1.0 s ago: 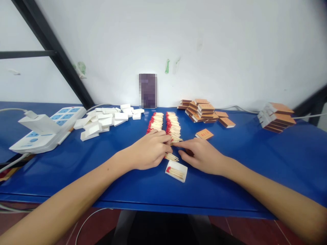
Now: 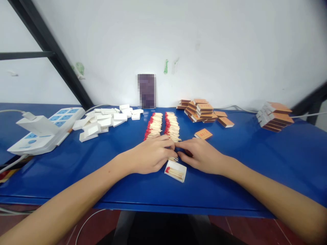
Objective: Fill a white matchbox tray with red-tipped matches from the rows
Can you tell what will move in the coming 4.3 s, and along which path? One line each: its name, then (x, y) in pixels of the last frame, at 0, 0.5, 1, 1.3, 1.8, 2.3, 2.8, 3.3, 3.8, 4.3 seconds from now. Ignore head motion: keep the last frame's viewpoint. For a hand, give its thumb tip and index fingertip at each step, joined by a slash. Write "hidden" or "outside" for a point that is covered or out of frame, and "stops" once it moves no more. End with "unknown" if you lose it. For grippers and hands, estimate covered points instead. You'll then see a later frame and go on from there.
white matchbox tray: (175, 171) (175, 171) (175, 171) (175, 171) (175, 171) (175, 171) (175, 171) (175, 171) (177, 176) (176, 178)
bunch of red-tipped matches: (173, 159) (170, 157) (172, 154) (173, 153) (172, 154) (173, 153) (174, 153) (175, 151) (179, 165) (177, 168)
left hand: (167, 156)/(177, 160) (166, 159)/(170, 157) (170, 154)/(170, 155) (171, 154)/(170, 154) (172, 155)/(171, 154) (172, 155)/(170, 155) (172, 154)/(170, 154) (174, 152)/(173, 152) (178, 166)/(180, 169) (176, 168)/(178, 171)
right hand: (180, 154)/(173, 153) (181, 152)/(173, 152) (178, 155)/(177, 156) (177, 156)/(176, 155) (178, 155)/(178, 157) (177, 155)/(177, 156) (177, 155)/(178, 156) (180, 154)/(182, 157) (185, 172)/(190, 172) (183, 176)/(191, 173)

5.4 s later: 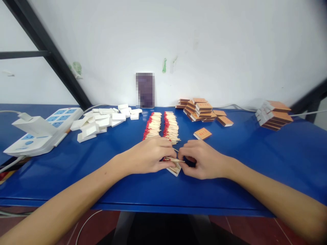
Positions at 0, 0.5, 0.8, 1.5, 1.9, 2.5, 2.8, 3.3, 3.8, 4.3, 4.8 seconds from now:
left hand: (176, 165)/(176, 161) (169, 151)/(167, 151) (168, 151)/(166, 154) (153, 151)/(160, 156) (158, 158)/(160, 161) (172, 173)/(170, 159) (169, 157)/(169, 155) (152, 154)/(162, 161) (158, 160)/(160, 164) (161, 162)/(163, 164) (161, 161)/(160, 164)
right hand: (182, 164)/(184, 166) (185, 164)/(187, 167) (182, 165)/(184, 165) (181, 161)/(181, 164) (184, 164)/(185, 167) (182, 166)/(184, 166) (186, 162)/(186, 164) (188, 160)/(187, 162) (186, 160)/(187, 163) (183, 162)/(185, 163) (176, 170)/(181, 163)

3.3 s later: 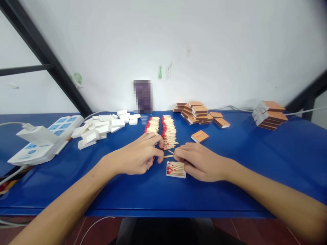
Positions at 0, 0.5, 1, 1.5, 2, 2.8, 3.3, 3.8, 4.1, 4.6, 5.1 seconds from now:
red-tipped match: hidden (161, 169) (164, 169) (163, 167) (163, 162) (167, 159) (168, 159) (170, 158) stops
left hand: (150, 158)/(160, 165) (156, 164)/(158, 168) (159, 166)/(161, 168) (159, 165)/(159, 168) (161, 162)/(162, 163) (165, 159)/(164, 159) (166, 158)/(164, 158) (168, 158)/(165, 157) (169, 159)/(167, 154) (167, 157)/(166, 155) (168, 157)/(166, 156)
right hand: (185, 163)/(184, 165) (184, 163)/(184, 166) (180, 166)/(182, 167) (174, 174)/(179, 167) (175, 165)/(174, 166) (179, 164)/(173, 166) (183, 165)/(174, 166) (178, 154)/(174, 156) (178, 156)/(173, 154) (175, 156)/(173, 156) (174, 157)/(172, 158)

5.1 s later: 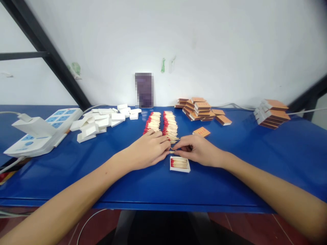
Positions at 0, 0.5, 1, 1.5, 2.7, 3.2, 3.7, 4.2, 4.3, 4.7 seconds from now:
left hand: (170, 152)/(167, 151) (168, 153)/(166, 152) (167, 152)/(165, 152) (170, 153)/(168, 154) (170, 151)/(166, 152) (169, 150)/(166, 152) (176, 162)/(174, 165) (157, 140)/(151, 144) (160, 144)/(154, 148) (157, 156)/(151, 156)
right hand: (175, 153)/(173, 153) (176, 152)/(174, 155) (177, 149)/(178, 156) (177, 148)/(173, 152) (177, 147)/(179, 150) (180, 152)/(181, 154) (182, 150)/(182, 152) (186, 160)/(188, 163) (186, 164)/(188, 167) (179, 157)/(184, 161)

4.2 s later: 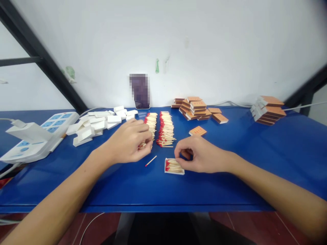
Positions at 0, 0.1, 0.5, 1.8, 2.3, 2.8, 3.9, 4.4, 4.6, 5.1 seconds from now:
red-tipped match: (151, 161) (151, 161) (154, 158) (167, 152) (169, 150) hidden hidden hidden hidden hidden
left hand: (152, 141)/(146, 145) (155, 146)/(150, 149) (153, 157)/(147, 158) (162, 150)/(161, 151) (164, 149)/(163, 148) (165, 149)/(165, 144) (164, 152)/(165, 150) (163, 153)/(166, 152) stops
right hand: (181, 161)/(183, 164) (182, 164)/(184, 167) (175, 157)/(180, 161) (174, 147)/(172, 148) (174, 148)/(174, 150) (169, 150)/(167, 147) (174, 151)/(172, 149) (176, 152)/(174, 153) stops

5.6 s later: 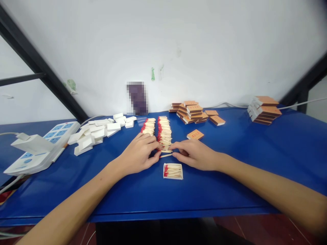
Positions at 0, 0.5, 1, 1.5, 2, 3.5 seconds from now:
right hand: (174, 155)/(169, 153) (175, 155)/(170, 156) (176, 149)/(173, 149) (175, 150)/(173, 150) (176, 150)/(175, 152) (175, 151)/(173, 154)

